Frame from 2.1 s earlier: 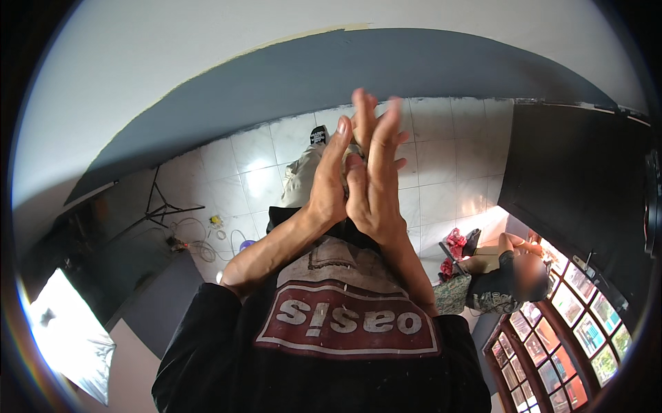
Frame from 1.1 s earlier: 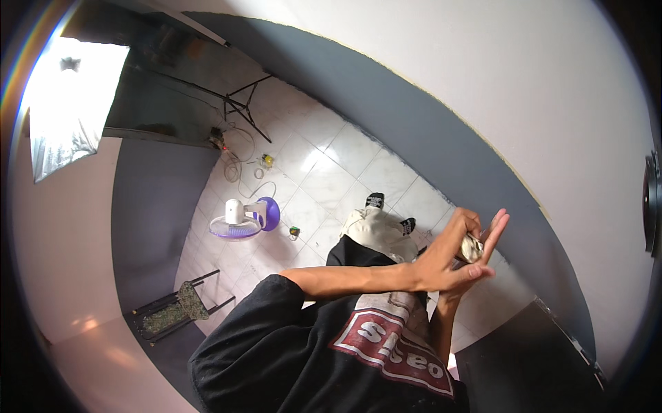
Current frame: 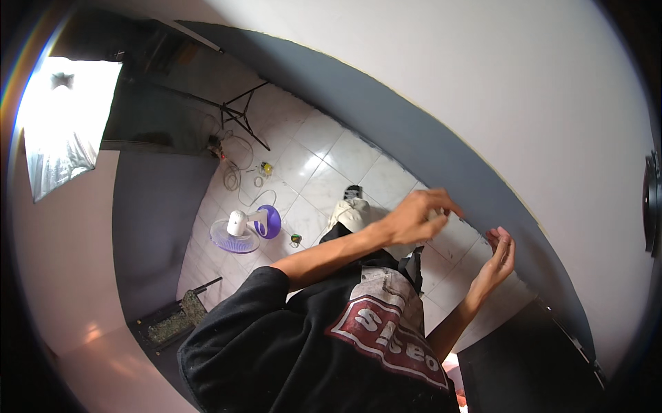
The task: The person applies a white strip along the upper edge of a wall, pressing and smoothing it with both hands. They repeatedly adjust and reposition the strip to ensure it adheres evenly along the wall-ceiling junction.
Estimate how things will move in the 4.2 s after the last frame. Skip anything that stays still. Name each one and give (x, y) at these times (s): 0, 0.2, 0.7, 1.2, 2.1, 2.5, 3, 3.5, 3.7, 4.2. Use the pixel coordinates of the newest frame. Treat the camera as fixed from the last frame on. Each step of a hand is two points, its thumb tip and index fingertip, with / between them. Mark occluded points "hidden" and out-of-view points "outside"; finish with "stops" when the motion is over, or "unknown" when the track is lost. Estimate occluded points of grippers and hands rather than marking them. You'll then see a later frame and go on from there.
crumpled ball of masking tape: (432, 214) (335, 125) (280, 59) (282, 58) (285, 66) (289, 76) (293, 75) (294, 76) (293, 76) (285, 69)
strip of masking tape: (536, 224) hidden hidden hidden (297, 44) (297, 46) (300, 49) (299, 49) (295, 48) hidden
left hand: (447, 213)/(453, 203) (356, 116)/(349, 111) (296, 46)/(287, 41) (294, 47)/(292, 45) (299, 62)/(293, 53) (295, 57)/(305, 60) (299, 53)/(309, 58) (302, 53)/(312, 58) (300, 55)/(308, 61) (287, 49)/(297, 51)
right hand: (507, 236)/(498, 228) (485, 207)/(477, 200) (336, 105)/(338, 105) (312, 105)/(314, 107) (290, 47)/(295, 47) (292, 51)/(296, 49) (295, 55)/(298, 53) (295, 58)/(299, 54) (290, 56)/(294, 52) (339, 104)/(345, 105)

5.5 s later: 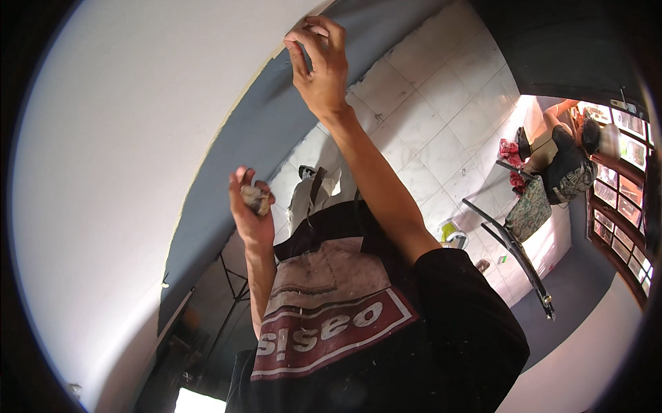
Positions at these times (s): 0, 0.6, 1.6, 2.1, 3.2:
crumpled ball of masking tape: (255, 199) (270, 125) (278, 113) (281, 108) (286, 96)
strip of masking tape: (279, 50) (278, 55) (277, 60) (275, 63) (271, 63)
left hand: (230, 177)/(244, 170) (269, 91)/(270, 90) (261, 85)/(282, 74) stops
right hand: (287, 45)/(290, 40) (285, 64)/(288, 56) (281, 73)/(290, 62) (283, 78)/(289, 68) (276, 78)/(279, 63)

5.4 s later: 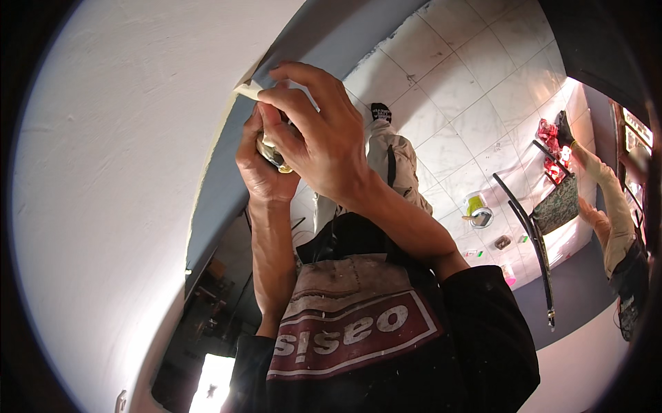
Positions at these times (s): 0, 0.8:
left hand: (250, 114)/(276, 98) (267, 112)/(251, 109)
right hand: (265, 112)/(267, 95) (300, 135)/(273, 106)

